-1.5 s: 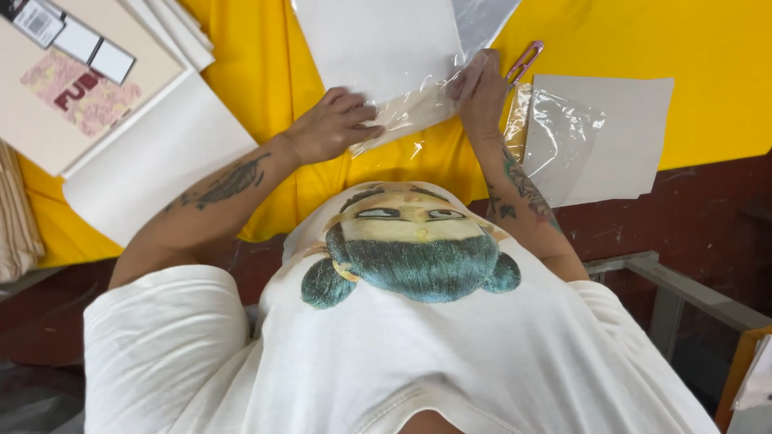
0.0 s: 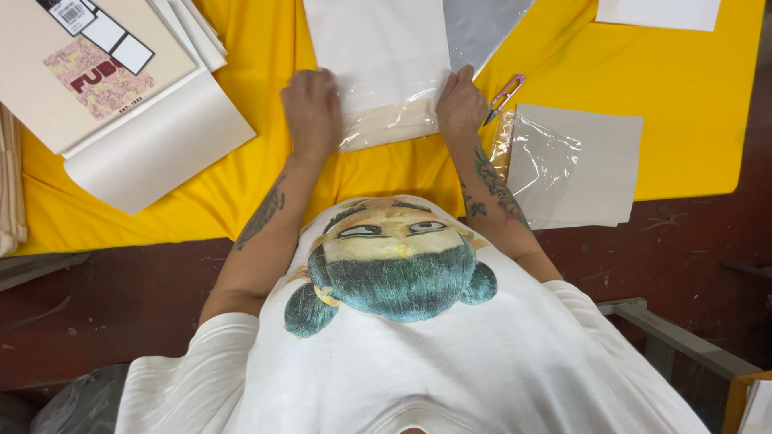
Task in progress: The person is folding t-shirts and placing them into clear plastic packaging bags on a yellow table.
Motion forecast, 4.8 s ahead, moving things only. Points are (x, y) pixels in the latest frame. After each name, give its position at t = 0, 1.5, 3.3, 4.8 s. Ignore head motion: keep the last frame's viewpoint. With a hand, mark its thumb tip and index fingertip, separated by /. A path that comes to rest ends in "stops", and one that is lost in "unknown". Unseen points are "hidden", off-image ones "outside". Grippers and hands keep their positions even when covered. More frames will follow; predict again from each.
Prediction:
cream t-shirt with white paper and tag: (84, 66) (84, 66) (150, 51) (340, 94)
left hand: (336, 89)/(335, 83) (108, 4)/outside outside (345, 94)/(331, 78)
right hand: (454, 73)/(460, 80) (407, 64)/(403, 54) (204, 33)/(210, 15) (364, 142)/(385, 73)

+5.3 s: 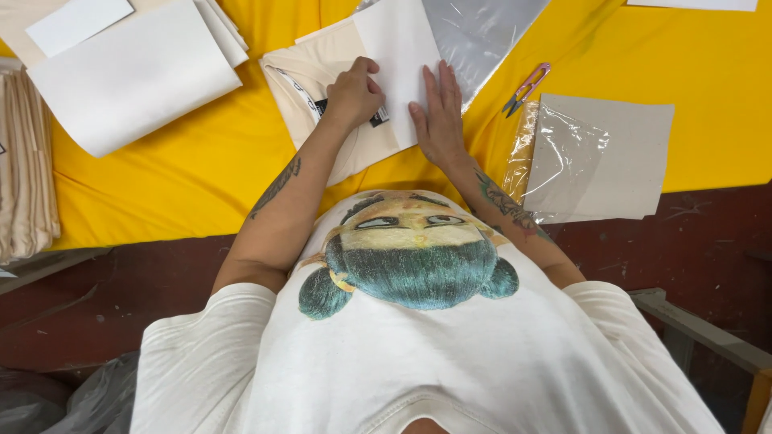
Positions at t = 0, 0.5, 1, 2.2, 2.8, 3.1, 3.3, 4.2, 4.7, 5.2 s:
cream t-shirt with white paper and tag: (359, 87) (357, 91) (357, 97) (333, 121) (333, 120) (334, 123) (334, 123) (335, 114) stops
clear plastic bag: (480, 36) (480, 36) (480, 36) (480, 36) (448, 26) (449, 31) (451, 30) (454, 9) (453, 2) outside
left hand: (372, 95)/(376, 75) (363, 126)/(360, 115) (320, 91)/(304, 58) (337, 37)/outside (334, 46)/(323, 19) (333, 44)/(328, 16) (333, 44)/(330, 17) (430, 8)/(427, 21) outside/(417, 4) outside
right hand: (411, 105)/(424, 68) (418, 103)/(424, 69) (428, 95)/(444, 66) (386, 120)/(384, 71) (423, 64)/(430, 55) (428, 53)/(431, 54) (421, 60)/(427, 54) (456, 12)/(452, 12) outside/(453, 10) outside

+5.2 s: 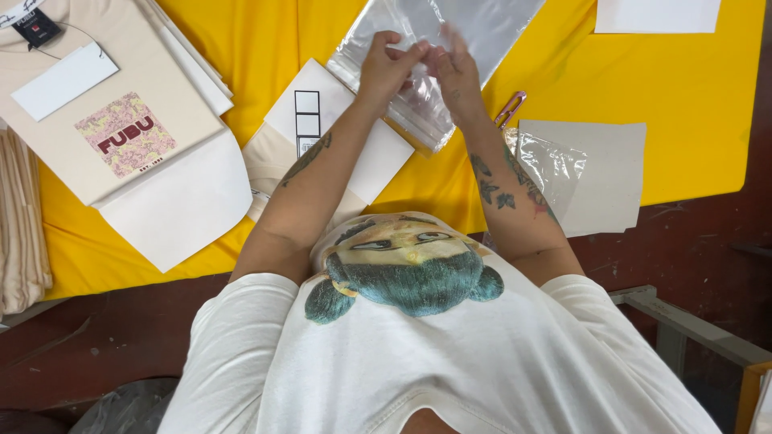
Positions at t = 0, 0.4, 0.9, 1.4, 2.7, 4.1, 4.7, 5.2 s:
cream t-shirt with white paper and tag: (326, 151) (326, 151) (326, 151) (326, 151) (326, 151) (340, 129) (400, 62) (395, 73)
clear plastic bag: (434, 42) (431, 42) (418, 51) (413, 52) (393, 118) (374, 102) (410, 65) (399, 83)
left hand: (417, 44)/(402, 43) (379, 49)/(377, 42) (322, 45)/(312, 44) (305, 41)/(311, 42) (283, 112)/(294, 110) (306, 194)/(294, 178) (360, 112)/(355, 91) (355, 98)/(365, 90)
right hand: (437, 45)/(437, 28) (444, 42)/(428, 40) (366, 108)/(360, 81) (373, 111)/(361, 95) (390, 188)/(390, 187) (337, 153)/(346, 153) (343, 158)/(336, 154) (344, 176)/(340, 178)

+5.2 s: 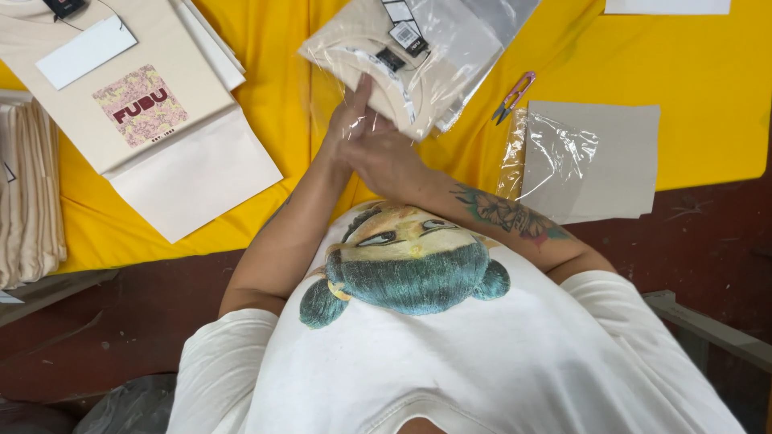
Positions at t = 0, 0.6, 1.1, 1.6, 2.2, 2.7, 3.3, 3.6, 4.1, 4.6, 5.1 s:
cream t-shirt with white paper and tag: (404, 54) (410, 50) (380, 59) (372, 80) (353, 98) (348, 109) (348, 109) (348, 109) (348, 109) (374, 89) (381, 51)
clear plastic bag: (408, 58) (385, 67) (377, 77) (370, 98) (353, 120) (349, 131) (351, 128) (348, 125) (356, 126) (374, 112) (379, 78)
left hand: (364, 78)/(375, 74) (392, 23)/(383, 8) (398, 138)/(421, 115) (334, 140)/(317, 112) (346, 182)/(345, 175) (346, 176)/(346, 174) (340, 193)/(347, 186) (290, 281)/(285, 292) (271, 291)/(275, 270) (395, 92)/(401, 61) (421, 15)/outside
right hand: (352, 153)/(347, 155) (340, 194)/(347, 190) (411, 160)/(411, 153) (380, 144)/(384, 112) (355, 137)/(344, 85) (356, 171)/(333, 127) (355, 171)/(332, 128) (357, 171)/(332, 127) (405, 176)/(393, 171) (444, 179)/(449, 174) (431, 153)/(414, 125)

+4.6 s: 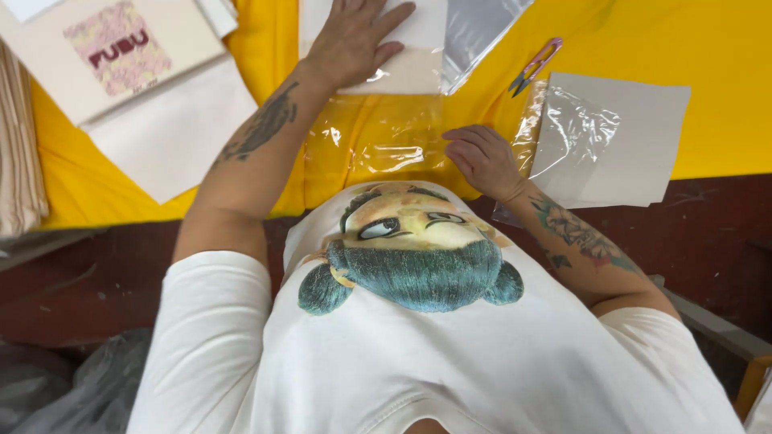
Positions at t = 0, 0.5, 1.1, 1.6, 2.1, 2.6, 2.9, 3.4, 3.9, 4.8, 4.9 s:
cream t-shirt with white paper and tag: (374, 42) outside (372, 32) (383, 70) (382, 68) (379, 59) (376, 53) (376, 32) outside hidden hidden
clear plastic bag: (374, 70) (382, 31) (377, 56) (384, 75) (381, 68) (378, 61) (376, 54) (376, 36) outside hidden hidden
left hand: (398, 48)/(407, 11) outside (350, 110)/(370, 85) (355, 150)/(354, 134) (322, 109)/(331, 107) (311, 80)/(314, 89) (303, 76)/(310, 90) (381, 117)/(369, 61) outside (115, 106)/(92, 87) (95, 133)/(54, 118)
right hand: (445, 150)/(450, 146) (433, 120)/(417, 88) (438, 128)/(418, 104) (450, 101)/(433, 95) (463, 82)/(450, 89) (448, 58)/(449, 67) (447, 54)/(450, 65) (443, 43)/(450, 63) (477, 6)/(433, 47) outside (204, 26)/(208, 26)

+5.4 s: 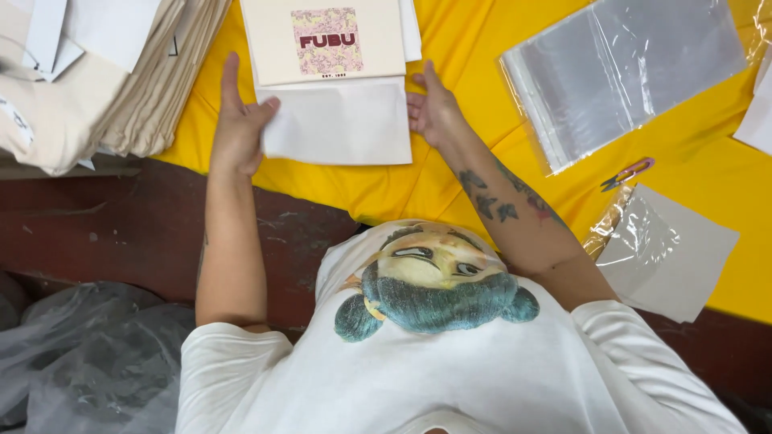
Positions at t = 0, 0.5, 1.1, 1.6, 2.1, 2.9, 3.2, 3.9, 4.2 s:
cream t-shirt with white paper and tag: (326, 39) (320, 21) (393, 81) (450, 130) (453, 125) (454, 131) (457, 128) (454, 138) (451, 144)
left hand: (275, 99)/(237, 57) (259, 19)/(245, 37) (284, 41)/(272, 31) (411, 122)/(414, 111) (473, 135)/(467, 105) (434, 171)/(465, 127) (431, 166)/(437, 125) (418, 210)/(413, 197) (412, 196)/(407, 206)
right hand: (426, 64)/(411, 71) (372, 53)/(363, 62) (444, 101)/(448, 83) (516, 122)/(543, 94) (510, 143)/(515, 120) (539, 154)/(557, 136) (453, 200)/(465, 145) (475, 159)/(482, 129) (474, 167)/(477, 140)

